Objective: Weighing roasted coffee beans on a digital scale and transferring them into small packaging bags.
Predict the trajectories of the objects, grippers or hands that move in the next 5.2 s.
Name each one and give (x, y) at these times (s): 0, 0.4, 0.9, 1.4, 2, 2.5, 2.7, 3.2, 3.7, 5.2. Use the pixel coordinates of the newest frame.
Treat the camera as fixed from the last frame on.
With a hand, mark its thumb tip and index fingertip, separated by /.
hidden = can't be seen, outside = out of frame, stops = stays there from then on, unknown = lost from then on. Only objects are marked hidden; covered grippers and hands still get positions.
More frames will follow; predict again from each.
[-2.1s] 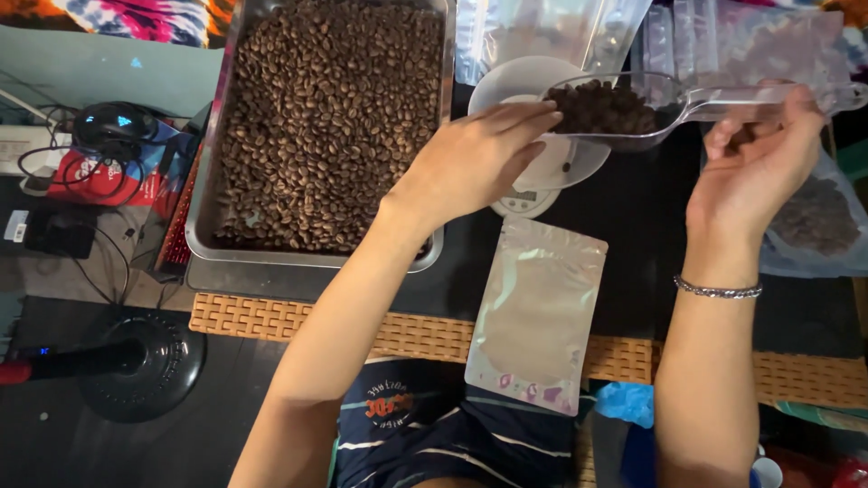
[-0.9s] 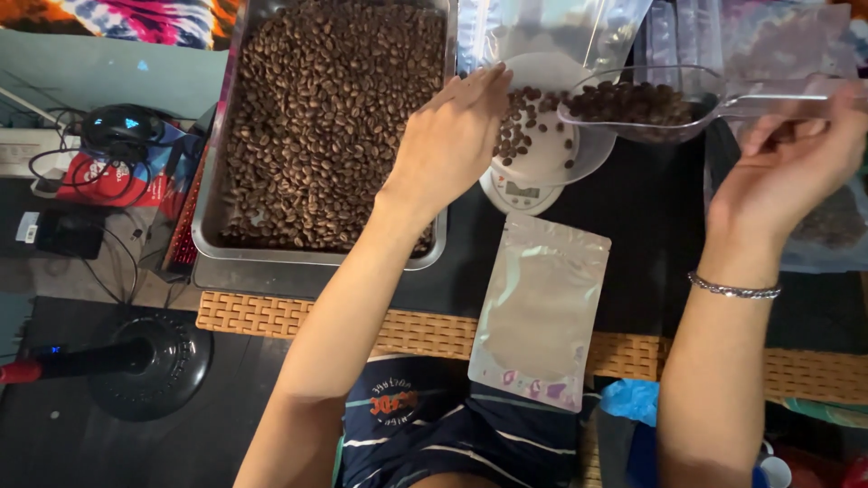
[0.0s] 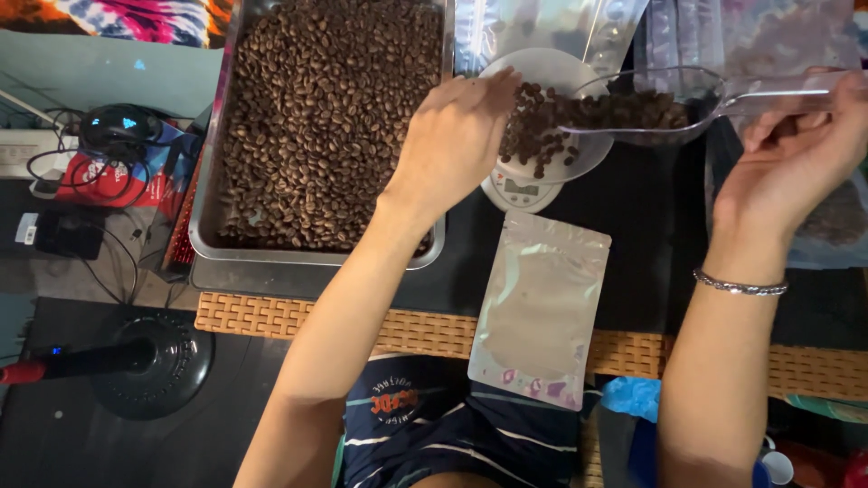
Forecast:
clear plastic scoop: (682, 103) (680, 100) (683, 94) (701, 90) (672, 117) (671, 105) (683, 92) (691, 98) (684, 106) (689, 105)
left hand: (502, 102)/(512, 75) (496, 91)/(504, 76) (500, 100)/(509, 89) (559, 153)/(537, 116) (524, 101)/(518, 96) (522, 102)/(518, 96) (518, 101)/(516, 96) (511, 91)/(507, 88) (512, 96)/(510, 94) (538, 114)/(523, 96)
right hand: (842, 93)/(803, 92) (822, 95)/(781, 106) (837, 108)/(798, 108) outside/(847, 89) (836, 101)/(798, 87) (827, 107)/(789, 90) (843, 110)/(810, 96) (849, 110)/(806, 97) (852, 107)/(809, 96) (853, 110)/(818, 89)

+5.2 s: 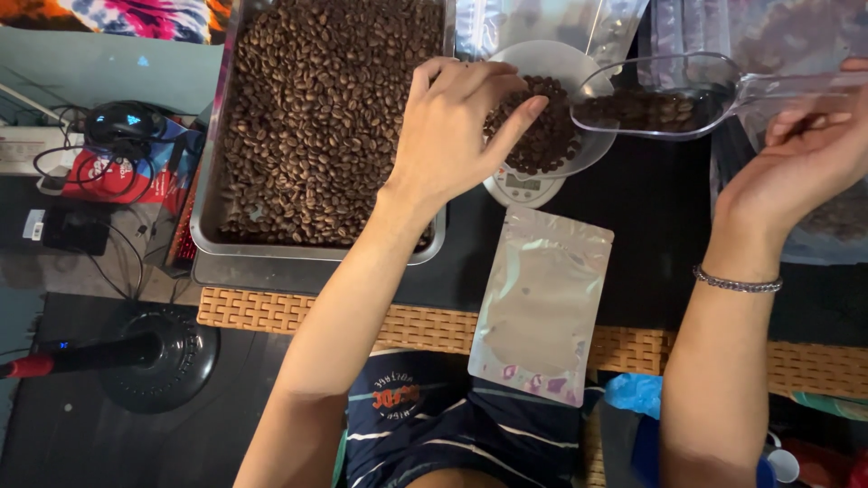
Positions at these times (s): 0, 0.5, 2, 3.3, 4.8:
clear plastic scoop: (696, 96) (688, 97) (728, 83) (671, 100) (693, 76)
left hand: (540, 105)/(525, 88) (544, 115)/(527, 94) (565, 173)/(561, 129) (512, 78)/(496, 56) (514, 79)/(500, 58)
right hand: (865, 100)/(830, 79) (862, 97)/(821, 80) outside/(835, 131) (833, 118)/(782, 122) (835, 94)/(814, 91)

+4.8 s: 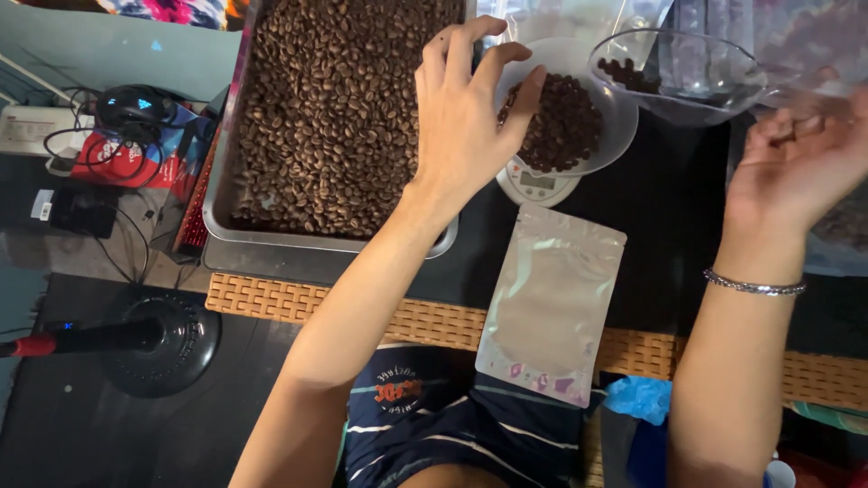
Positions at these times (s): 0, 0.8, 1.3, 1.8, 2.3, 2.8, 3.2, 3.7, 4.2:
clear plastic scoop: (715, 80) (720, 87) (676, 104) (633, 59) (531, 46) (395, 68) (394, 85) (399, 95) (418, 82)
left hand: (537, 75)/(524, 53) (537, 76)/(524, 55) (593, 165)/(571, 62) (564, 92)/(545, 23) (481, 44)/(479, 38) (353, 19)/(368, 51) (370, 49)/(360, 61) (382, 57)/(355, 80) (433, 20)/(429, 52)
right hand: (860, 103)/(838, 100) outside/(839, 84) (818, 96)/(796, 73) (785, 84)/(762, 91) (610, 137)/(620, 122) (450, 274)/(441, 238) (560, 248)/(574, 221) (574, 241)/(584, 212) (569, 239)/(575, 231)

